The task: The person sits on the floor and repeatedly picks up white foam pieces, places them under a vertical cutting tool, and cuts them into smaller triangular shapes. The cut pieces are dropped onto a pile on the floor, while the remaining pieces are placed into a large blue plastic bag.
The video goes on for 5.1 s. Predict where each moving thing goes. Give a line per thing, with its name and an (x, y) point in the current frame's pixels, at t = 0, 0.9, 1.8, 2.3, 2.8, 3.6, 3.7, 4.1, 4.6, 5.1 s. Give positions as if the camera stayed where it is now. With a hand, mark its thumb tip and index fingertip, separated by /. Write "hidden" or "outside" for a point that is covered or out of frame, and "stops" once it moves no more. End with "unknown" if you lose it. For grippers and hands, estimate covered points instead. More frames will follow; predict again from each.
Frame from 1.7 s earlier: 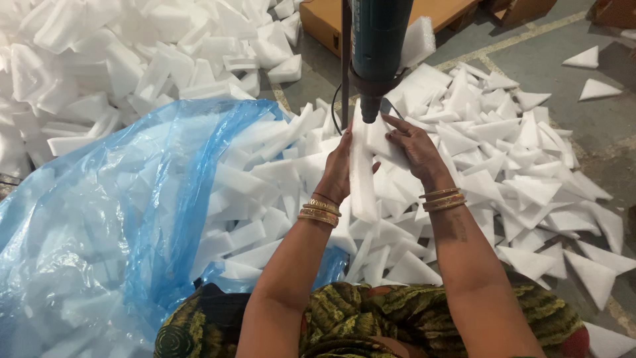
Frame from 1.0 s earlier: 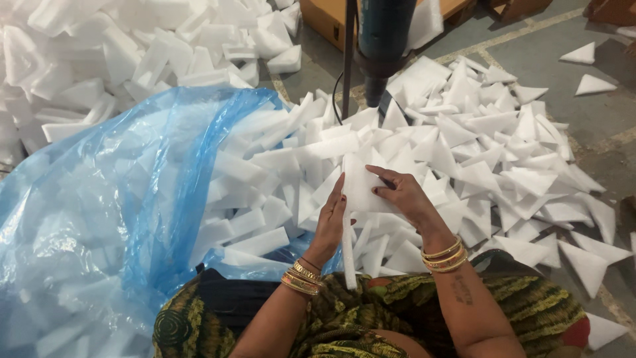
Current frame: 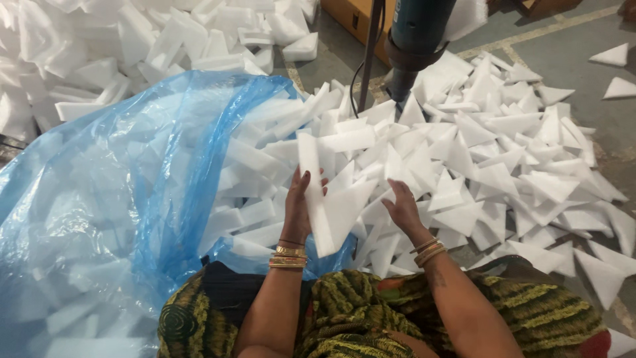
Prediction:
white foam strip: (314, 194) (327, 199) (346, 210) (343, 208) (346, 210) (365, 184) (370, 164) (380, 154) (363, 206) (360, 215)
white foam triangle: (344, 209) (350, 222) (368, 229) (361, 236) (367, 234) (393, 207) (400, 182) (410, 176) (385, 228) (382, 236)
white foam triangle: hidden hidden (363, 184) (375, 189) (372, 189) (388, 162) (392, 139) (403, 133) (387, 182) (385, 193)
left hand: (308, 173)/(307, 160) (323, 178)/(323, 166) (343, 183)/(339, 163) (338, 183)/(339, 165) (345, 184)/(347, 167) (360, 154)/(370, 143) (365, 129)/(377, 126) (372, 121)/(386, 110) (359, 179)/(363, 161) (367, 195)/(356, 168)
right hand: (380, 198)/(385, 177) (399, 229)/(388, 216) (376, 192)/(369, 168) (389, 194)/(387, 184) (379, 193)/(380, 172) (398, 162)/(395, 145) (401, 143)/(399, 126) (412, 130)/(409, 109) (392, 180)/(383, 154) (384, 190)/(377, 162)

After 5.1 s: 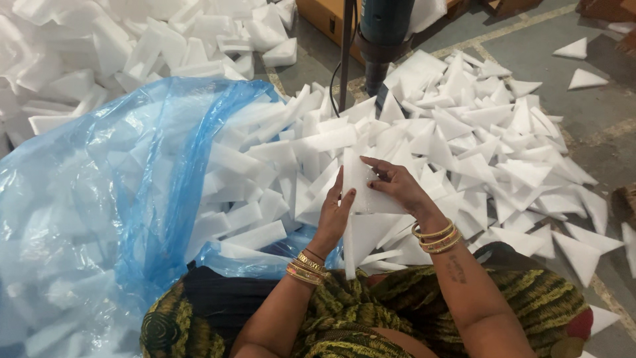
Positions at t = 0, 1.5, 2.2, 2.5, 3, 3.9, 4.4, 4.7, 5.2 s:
white foam strip: (349, 212) (378, 190) (377, 201) (378, 196) (377, 138) (380, 183) (366, 201) (370, 208) (373, 218)
white foam triangle: (371, 232) (357, 200) (359, 209) (358, 206) (355, 148) (359, 182) (345, 205) (347, 213) (354, 222)
white foam triangle: (372, 189) (372, 164) hidden hidden hidden hidden hidden hidden hidden
left hand: (354, 191)/(343, 166) (354, 195)/(334, 163) (358, 201)/(350, 170) (358, 195)/(352, 166) (356, 132)/(353, 106) (366, 169)/(367, 140) (348, 195)/(348, 160) (352, 202)/(354, 167) (358, 214)/(363, 179)
right hand: (371, 187)/(363, 160) (407, 151)/(409, 140) (372, 171)/(361, 165) (374, 167)/(362, 161) (390, 105)/(363, 105) (385, 152)/(376, 139) (367, 172)/(359, 149) (372, 166)/(360, 145) (396, 160)/(367, 139)

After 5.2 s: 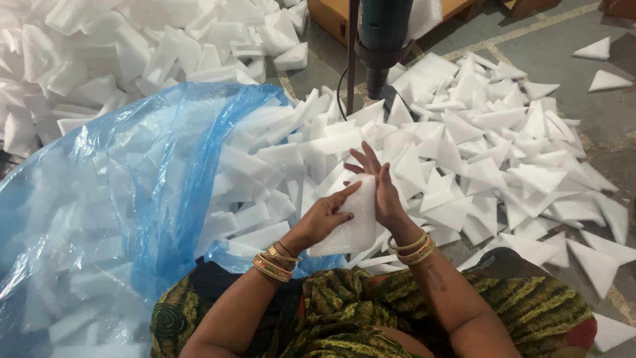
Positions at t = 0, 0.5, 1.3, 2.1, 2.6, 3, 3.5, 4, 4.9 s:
white foam strip: (368, 221) (341, 186) (366, 191) (376, 170) (369, 128) (370, 180) (355, 203) (356, 212) hidden
white foam triangle: (349, 224) (329, 189) hidden hidden hidden hidden hidden hidden hidden
white foam triangle: hidden hidden (343, 200) (353, 177) (349, 128) (352, 182) (335, 206) (336, 216) hidden
left hand: (353, 217)/(358, 182) (321, 176)/(318, 151) (341, 199)/(335, 159) (353, 174)/(353, 139) (348, 120)/(348, 88) (352, 177)/(352, 145) (336, 204)/(336, 167) (340, 215)/(342, 176) (170, 111)/(139, 94)
right hand: (388, 164)/(362, 143) (345, 199)/(345, 166) (368, 172)/(361, 153) (379, 147)/(367, 134) (364, 111)/(363, 99) (371, 155)/(361, 138) (359, 172)/(347, 155) (367, 174)/(348, 154) (350, 191)/(344, 189)

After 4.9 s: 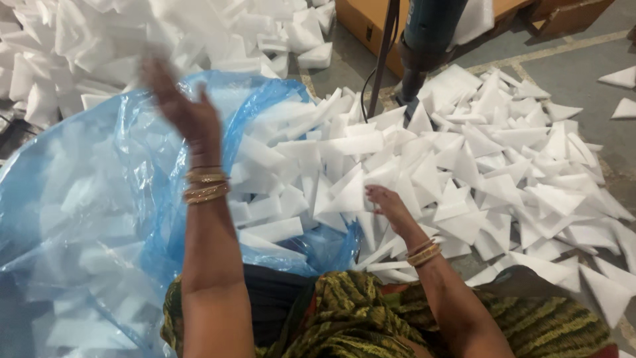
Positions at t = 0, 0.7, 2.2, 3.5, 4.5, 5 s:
white foam strip: hidden hidden (329, 191) (343, 205) (357, 213) (360, 212)
white foam triangle: hidden hidden (390, 216) (382, 194) stops
left hand: (204, 95)/(179, 75) (278, 206)/(274, 198) (330, 181)/(326, 167) (346, 179)/(348, 171) (365, 192)/(362, 168) (364, 185)/(364, 167)
right hand: (372, 192)/(365, 190) (364, 248)/(368, 226) (399, 225)/(402, 210) (398, 189)/(388, 182) (387, 190)/(384, 171) (389, 191)/(385, 170)

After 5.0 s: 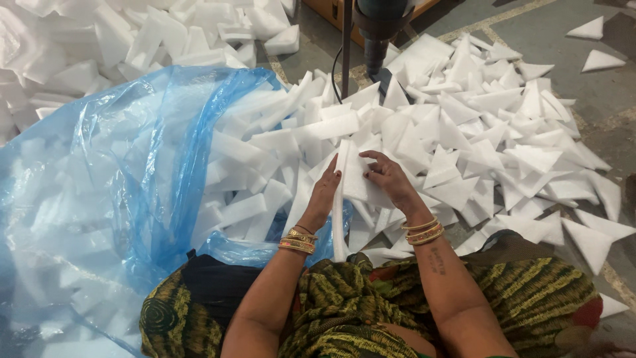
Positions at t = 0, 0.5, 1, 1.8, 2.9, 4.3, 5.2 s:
white foam strip: (340, 201) (362, 148) (365, 166) (349, 202) (347, 197) (304, 183) (312, 189)
white foam triangle: (360, 179) (376, 125) (385, 137) (368, 173) (368, 174) (324, 194) (335, 208)
left hand: (340, 173)/(339, 154) (348, 111)/(363, 108) (357, 129)/(362, 111) (359, 179)/(342, 148) (360, 193)/(340, 151) (298, 165)/(299, 155) (313, 169)/(309, 159)
right hand: (367, 176)/(360, 156) (380, 122)/(375, 104) (391, 133)/(389, 110) (370, 169)/(365, 146) (366, 174)/(364, 146) (337, 199)/(326, 195) (383, 236)/(390, 213)

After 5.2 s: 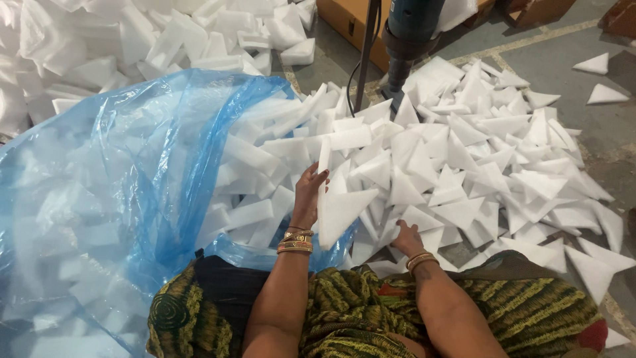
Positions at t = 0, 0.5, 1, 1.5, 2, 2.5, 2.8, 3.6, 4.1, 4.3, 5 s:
white foam strip: (324, 192) (325, 192) (326, 193) (330, 198) (332, 200) (328, 196) (333, 198) (336, 199) (341, 200) (343, 200) (337, 202)
white foam triangle: (345, 212) (345, 212) (346, 212) (349, 216) (348, 222) (344, 216) (349, 213) (355, 217) (359, 219) (361, 219) (353, 224)
white foam triangle: hidden hidden hidden (381, 175) (341, 182) (351, 178) (355, 175) (361, 178) (362, 179) (364, 180) (365, 187)
left hand: (327, 172)/(322, 163) (328, 173)/(324, 164) (328, 171)/(324, 164) (335, 177)/(327, 167) (334, 181)/(329, 170) (333, 174)/(322, 158) (334, 170)/(332, 158) (341, 174)/(339, 161) (346, 178)/(341, 159) (349, 182)/(342, 159) (340, 174)/(341, 160)
right hand: (388, 244)/(396, 222) (367, 268)/(367, 251) (389, 258)/(379, 249) (391, 182)/(398, 169) (347, 198)/(346, 189) (365, 187)/(365, 167) (370, 182)/(367, 162) (372, 180)/(369, 165) (371, 183)/(367, 164) (373, 184)/(368, 164) (376, 188)/(376, 178)

